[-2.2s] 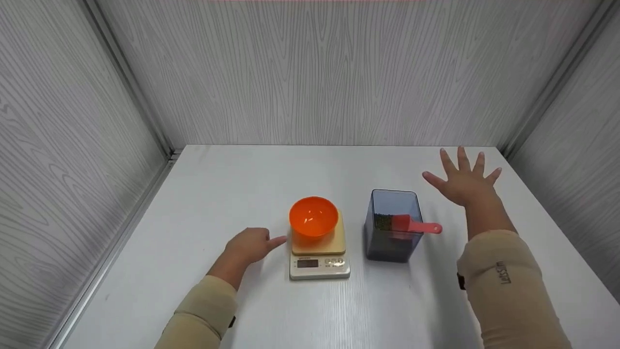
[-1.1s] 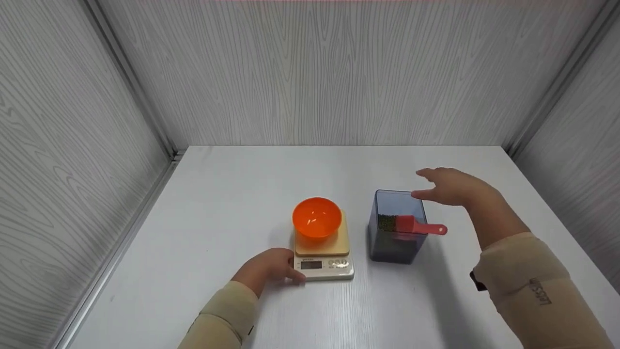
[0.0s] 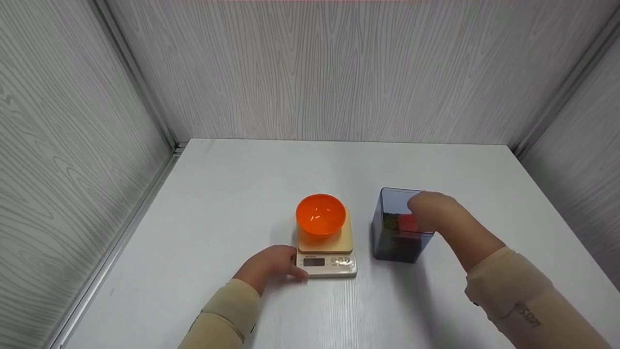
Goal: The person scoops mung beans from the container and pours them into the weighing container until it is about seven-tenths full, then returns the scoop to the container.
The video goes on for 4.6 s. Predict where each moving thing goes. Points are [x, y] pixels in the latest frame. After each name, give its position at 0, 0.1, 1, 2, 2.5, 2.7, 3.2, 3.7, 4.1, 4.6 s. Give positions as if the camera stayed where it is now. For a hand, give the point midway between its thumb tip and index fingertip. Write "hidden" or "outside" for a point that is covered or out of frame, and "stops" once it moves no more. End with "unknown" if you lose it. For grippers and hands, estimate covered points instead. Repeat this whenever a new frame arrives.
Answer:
red plastic scoop: [409, 223] [408, 223] [407, 227] [404, 226] [396, 220] [394, 220] [397, 224] [397, 225] [404, 223] [404, 223]
right hand: [416, 217] [417, 217] [411, 215] [406, 220] [399, 216] [396, 214] [397, 218] [398, 219] [404, 217] [409, 221]

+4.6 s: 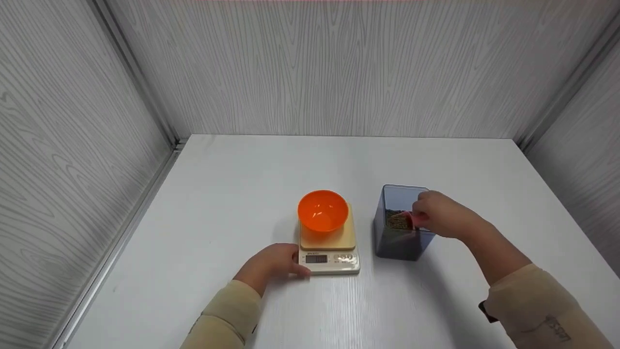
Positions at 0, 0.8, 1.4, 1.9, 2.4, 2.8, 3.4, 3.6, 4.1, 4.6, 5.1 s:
red plastic scoop: [408, 220] [411, 219] [413, 219] [414, 218] [417, 217] [420, 216] [420, 210] [414, 206] [382, 197] [357, 199] [355, 203]
right hand: [413, 218] [421, 217] [425, 216] [426, 217] [429, 217] [434, 215] [433, 210] [427, 206] [396, 196] [370, 197] [366, 201]

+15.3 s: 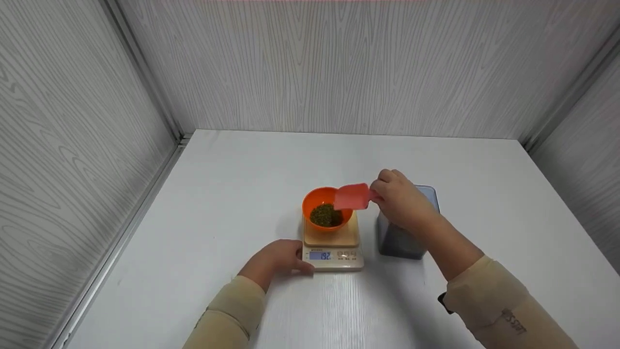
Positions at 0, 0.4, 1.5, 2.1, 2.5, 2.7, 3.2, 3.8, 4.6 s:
red plastic scoop: [356, 196] [366, 191] [419, 203] [414, 214] [410, 218] stops
right hand: [368, 192] [379, 189] [434, 196] [423, 206] [419, 210] [417, 211] [408, 212] stops

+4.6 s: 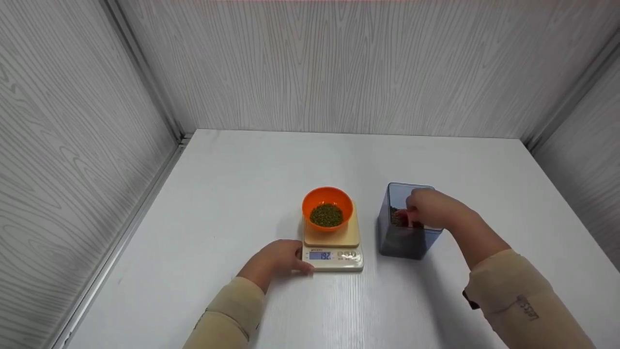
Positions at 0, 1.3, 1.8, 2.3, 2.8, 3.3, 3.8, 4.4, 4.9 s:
red plastic scoop: [406, 217] [414, 217] [417, 216] [423, 215] [427, 212] [425, 209] [420, 204] [388, 195] [368, 200]
right hand: [407, 212] [425, 213] [430, 213] [438, 211] [440, 210] [438, 208] [434, 201] [401, 194] [380, 197]

